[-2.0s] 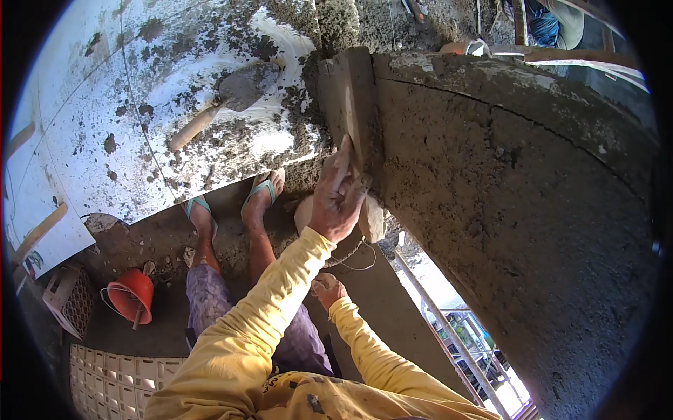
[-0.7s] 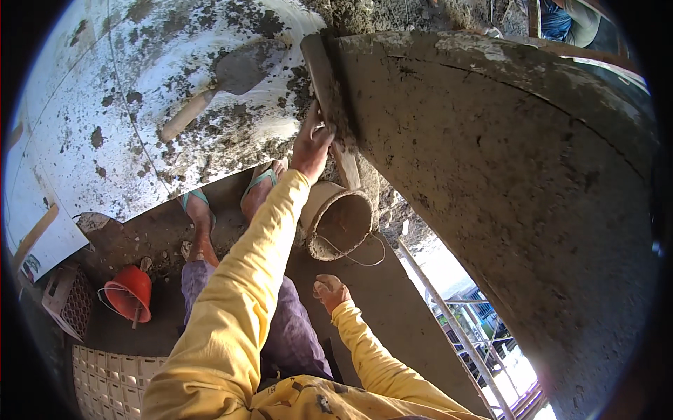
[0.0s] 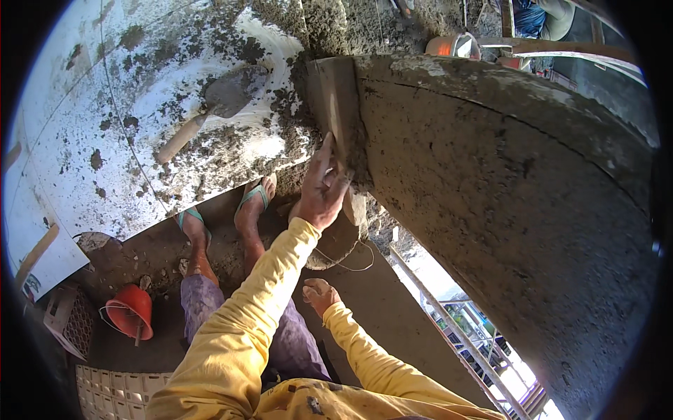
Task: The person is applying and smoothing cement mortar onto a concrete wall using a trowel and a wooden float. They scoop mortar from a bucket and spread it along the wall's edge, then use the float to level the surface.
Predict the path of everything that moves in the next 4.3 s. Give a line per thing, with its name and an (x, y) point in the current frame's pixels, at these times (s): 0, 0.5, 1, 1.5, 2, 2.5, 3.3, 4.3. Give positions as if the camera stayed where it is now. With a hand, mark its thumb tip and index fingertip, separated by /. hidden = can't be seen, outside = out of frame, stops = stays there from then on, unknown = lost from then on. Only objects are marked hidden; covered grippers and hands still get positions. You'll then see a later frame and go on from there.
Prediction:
wooden plastering float: (346, 134) (415, 190) (347, 151) (378, 138) (481, 228) (416, 286) (217, 161) (151, 191)
metal trowel with wooden handle: (214, 105) (214, 105) (214, 105) (214, 105) (214, 105) (214, 105) (214, 105) (229, 162)
left hand: (349, 173)/(329, 137) (394, 241)/(384, 194) (352, 182)/(330, 140) (374, 171)/(347, 123) (445, 284)/(429, 226) (404, 329)/(387, 269) (195, 164)/(217, 156) (128, 195)/(151, 183)
right hand: (305, 287)/(306, 283) (304, 293)/(306, 287) (303, 293)/(304, 286) (301, 299)/(302, 295) (303, 298)/(304, 291) (298, 294)/(299, 290) (303, 273)/(303, 273) (224, 176)/(235, 163)

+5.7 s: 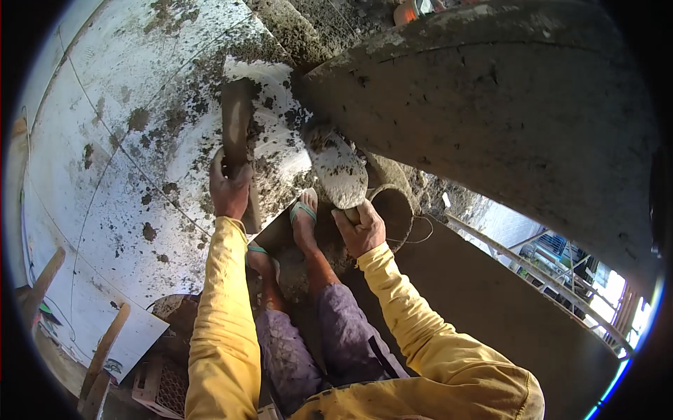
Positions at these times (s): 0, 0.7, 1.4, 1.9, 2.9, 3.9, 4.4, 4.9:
metal trowel with wooden handle: (343, 187) (381, 130) (369, 136) (418, 167) (385, 217) (376, 238) (377, 246) (371, 236)
left hand: (246, 166)/(227, 147) (325, 74)/(340, 59) (319, 79)/(342, 60) (328, 84)/(339, 60) (355, 107)/(355, 97) (350, 108)/(354, 109) (356, 94)/(361, 96) (170, 128)/(174, 116)
right hand: (338, 214)/(347, 205) (371, 193)/(377, 188) (357, 192)/(366, 185) (391, 220)/(397, 216) (381, 263)/(386, 264) (370, 274)/(375, 277) (368, 279)/(375, 282) (364, 273)/(371, 270)

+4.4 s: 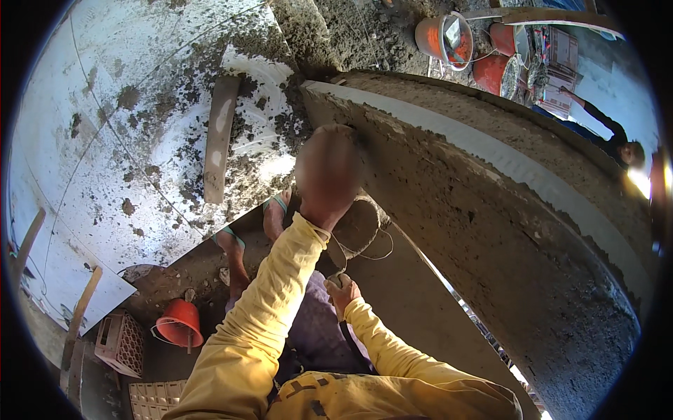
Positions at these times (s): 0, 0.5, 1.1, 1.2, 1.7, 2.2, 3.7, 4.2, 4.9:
wooden plastering float: (219, 139) (219, 139) (218, 132) (218, 132) (205, 152) hidden (215, 203) stops
metal trowel with wooden handle: (338, 259) (333, 250) (286, 196) (287, 192) (293, 133) (278, 230) (353, 163) (385, 187) (379, 183)
left hand: (347, 136)/(352, 136) (156, 146)/(162, 128) (227, 166)/(201, 150) (225, 167)/(200, 152) (211, 187)/(188, 174) (349, 89)/(357, 67) (362, 71)/(358, 53) (362, 68)/(357, 52) (330, 87)/(334, 70)
right hand: (325, 283)/(330, 286) (322, 278)/(328, 275) (293, 215)/(292, 218) (295, 207)/(294, 213) (282, 156)/(287, 155) (314, 261)/(313, 241) (332, 203)/(346, 196) (352, 227)/(367, 218) (354, 224)/(365, 218)

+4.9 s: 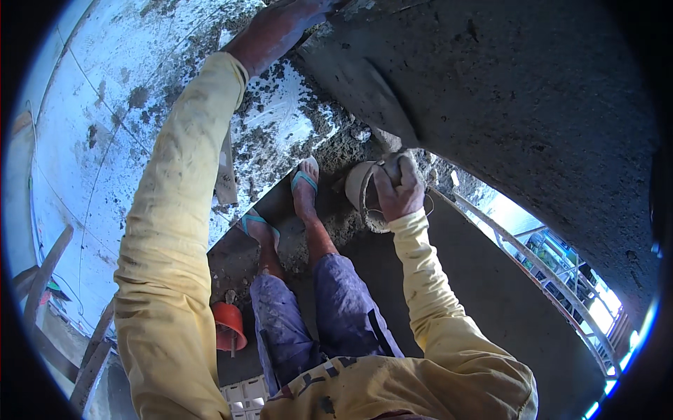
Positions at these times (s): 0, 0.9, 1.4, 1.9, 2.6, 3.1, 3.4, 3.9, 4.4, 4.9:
wooden plastering float: (226, 168) (284, 127) (332, 96) (350, 95) (416, 114) (336, 111) (333, 108) (330, 94) (346, 110) (347, 120)
metal trowel with wooden handle: (395, 121) (370, 232) (392, 232) (387, 238) (388, 250) (388, 241) (388, 243) (381, 239) (382, 238) (383, 245)
left hand: (311, 22)/(317, 15) (278, 128)/(260, 110) (334, 99)/(313, 80) (360, 109)/(329, 84) (418, 148)/(375, 103) (339, 118)/(318, 102) (338, 111)/(319, 96) (341, 108)/(320, 88) (359, 130)/(339, 110) (354, 123)/(335, 107)
right hand: (377, 170)/(389, 163) (361, 267)/(367, 262) (384, 262)/(389, 261) (382, 267)/(388, 266) (379, 274)/(384, 273) (381, 269)/(385, 270) (383, 270)/(386, 273) (376, 266)/(379, 268) stops

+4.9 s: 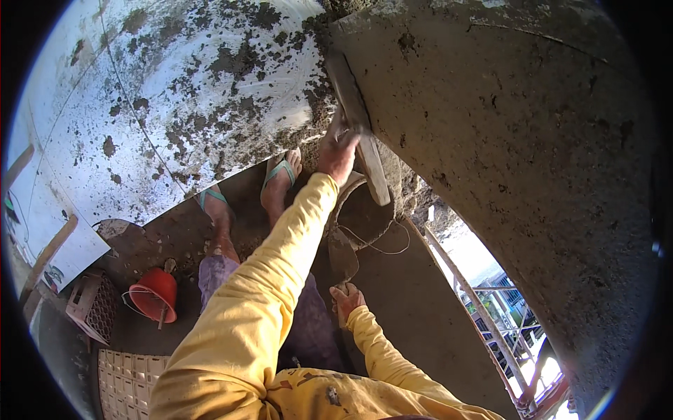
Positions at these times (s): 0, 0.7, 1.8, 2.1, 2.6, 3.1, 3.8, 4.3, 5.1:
wooden plastering float: (357, 126) (348, 111) (236, 220) (233, 221) (234, 224) (235, 226) stops
metal trowel with wooden handle: (344, 265) (341, 262) (335, 70) (296, 112) (349, 97) (319, 123) (352, 104) (296, 123) (265, 147)
left hand: (360, 129)/(344, 104) (349, 118)/(333, 96) (230, 224)/(221, 199) (224, 223)/(220, 198) (226, 224)/(223, 200) (225, 226)/(222, 203) (228, 227)/(225, 204) stops
right hand: (332, 288)/(334, 290) (329, 285)/(332, 288) (315, 100)/(335, 97) (294, 152)/(308, 142) (330, 134)/(344, 131) (303, 166)/(315, 161) (334, 146)/(345, 142) (289, 173)/(300, 165) (271, 196)/(284, 181)

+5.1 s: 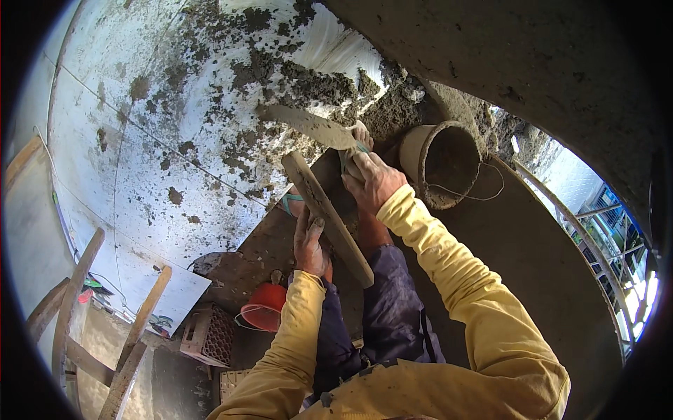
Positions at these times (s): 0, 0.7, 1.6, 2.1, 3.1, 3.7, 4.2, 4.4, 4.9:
metal trowel with wooden handle: (324, 132) (379, 67) (370, 46) (384, 64) (369, 129) (410, 85) (402, 86) (391, 67) (394, 49)
right hand: (348, 178)/(357, 158) (376, 115)/(387, 104) (368, 87)/(381, 79) (380, 107)/(391, 97) (382, 163)/(388, 148) (409, 124)/(418, 113) (399, 128)/(408, 114) (390, 113)/(400, 103) (396, 105)/(410, 92)

